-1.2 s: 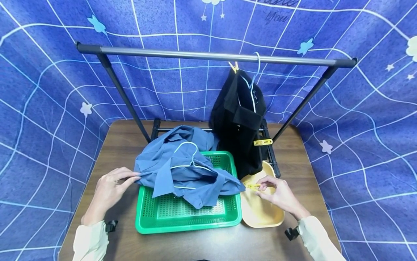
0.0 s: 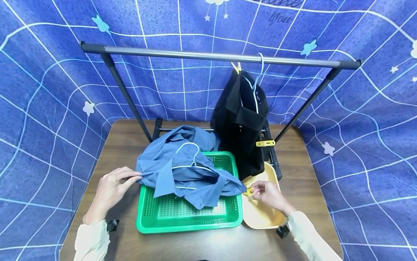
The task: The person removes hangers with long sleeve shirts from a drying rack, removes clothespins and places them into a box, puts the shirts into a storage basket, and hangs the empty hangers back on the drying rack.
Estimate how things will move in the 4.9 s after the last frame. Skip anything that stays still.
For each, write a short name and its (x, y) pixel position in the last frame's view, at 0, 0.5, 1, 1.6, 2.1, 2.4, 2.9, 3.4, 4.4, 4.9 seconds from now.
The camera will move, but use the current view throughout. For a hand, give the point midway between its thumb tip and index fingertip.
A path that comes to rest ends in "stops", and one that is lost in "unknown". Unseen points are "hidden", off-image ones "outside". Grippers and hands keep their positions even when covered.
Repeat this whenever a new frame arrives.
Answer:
left hand: (135, 177) (135, 177) (135, 177) (135, 178) (134, 178) (134, 178) (135, 178) (145, 177) (140, 176) (137, 174)
right hand: (247, 194) (247, 194) (248, 194) (248, 192) (245, 187) (239, 183) (227, 185) (225, 183) stops

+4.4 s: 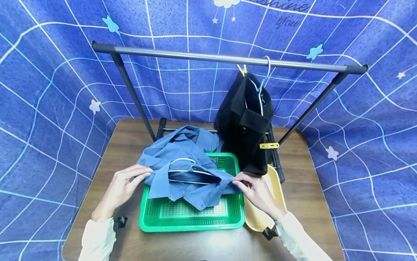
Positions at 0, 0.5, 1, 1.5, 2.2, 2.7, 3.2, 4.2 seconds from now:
light blue wire hanger: (190, 174) (189, 172) (185, 172) (182, 173) (181, 170) (180, 169) (173, 170) (164, 173)
left hand: (145, 174) (141, 172) (138, 172) (134, 173) (140, 166) (158, 167) (163, 170) (158, 177)
right hand: (229, 182) (229, 182) (230, 181) (233, 180) (233, 176) stops

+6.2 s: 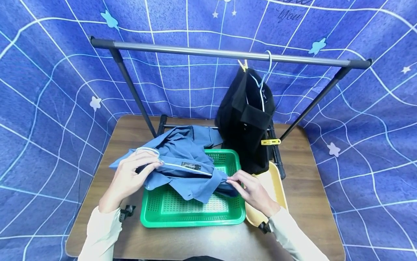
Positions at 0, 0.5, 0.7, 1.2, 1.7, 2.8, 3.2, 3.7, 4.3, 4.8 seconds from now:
light blue wire hanger: (161, 166) (159, 166) (159, 165) (158, 163) (155, 162) stops
left hand: (155, 164) (157, 166) (157, 164) (154, 162) (154, 160) (151, 155) (151, 152) stops

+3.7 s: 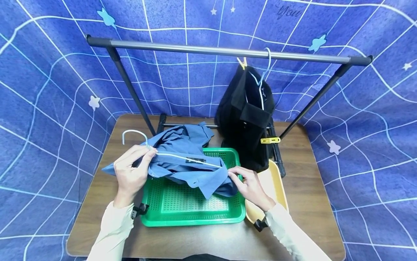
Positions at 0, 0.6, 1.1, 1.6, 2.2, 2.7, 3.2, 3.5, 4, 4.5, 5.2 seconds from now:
blue long sleeve shirt: (180, 158) (180, 158) (182, 160) (182, 162) (183, 165) (182, 165) (183, 165) (182, 166) stops
light blue wire hanger: (152, 159) (151, 159) (151, 161) (153, 162) (154, 162) (158, 163) (161, 164) (163, 164) (169, 165) (172, 166) (178, 166)
left hand: (150, 151) (148, 149) (149, 149) (151, 150) (153, 150) (157, 152) (160, 154) (163, 156) (149, 155) (143, 168) (141, 169)
right hand: (223, 174) (223, 174) (219, 175) (215, 177) (215, 179) (200, 161) (192, 158) (195, 158) (197, 159) (199, 160) (207, 163)

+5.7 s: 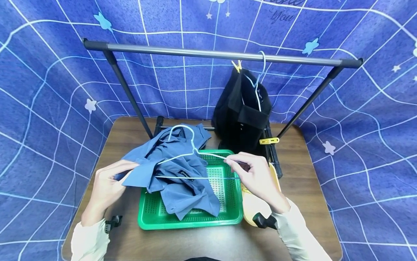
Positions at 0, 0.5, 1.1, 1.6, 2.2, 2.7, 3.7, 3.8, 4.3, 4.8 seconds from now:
light blue wire hanger: (195, 164) (212, 162) (222, 147) (216, 126) (207, 115) (200, 108) (201, 100) (200, 99) (198, 101) (200, 105)
left hand: (133, 169) (131, 171) (135, 173) (154, 180) (185, 192) (196, 193) (191, 201) (191, 201) (187, 195) (183, 192)
right hand: (221, 162) (240, 160) (253, 155) (242, 146) (221, 139) (209, 135) (198, 118) stops

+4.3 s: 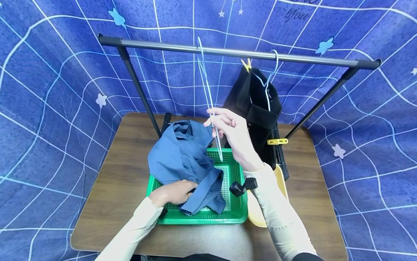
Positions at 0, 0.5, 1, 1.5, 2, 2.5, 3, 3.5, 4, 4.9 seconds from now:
blue long sleeve shirt: (185, 166) (185, 166) (186, 166) (186, 166) (186, 166) (188, 166) (188, 168) (188, 167) (191, 173) (195, 174)
left hand: (193, 192) (189, 189) (185, 186) (175, 162) (162, 130) (167, 133) (167, 136) (169, 137) (176, 156) (186, 200)
right hand: (205, 115) (206, 117) (209, 120) (206, 135) (198, 131) (195, 135) (197, 141) (199, 134) (205, 151) (215, 186)

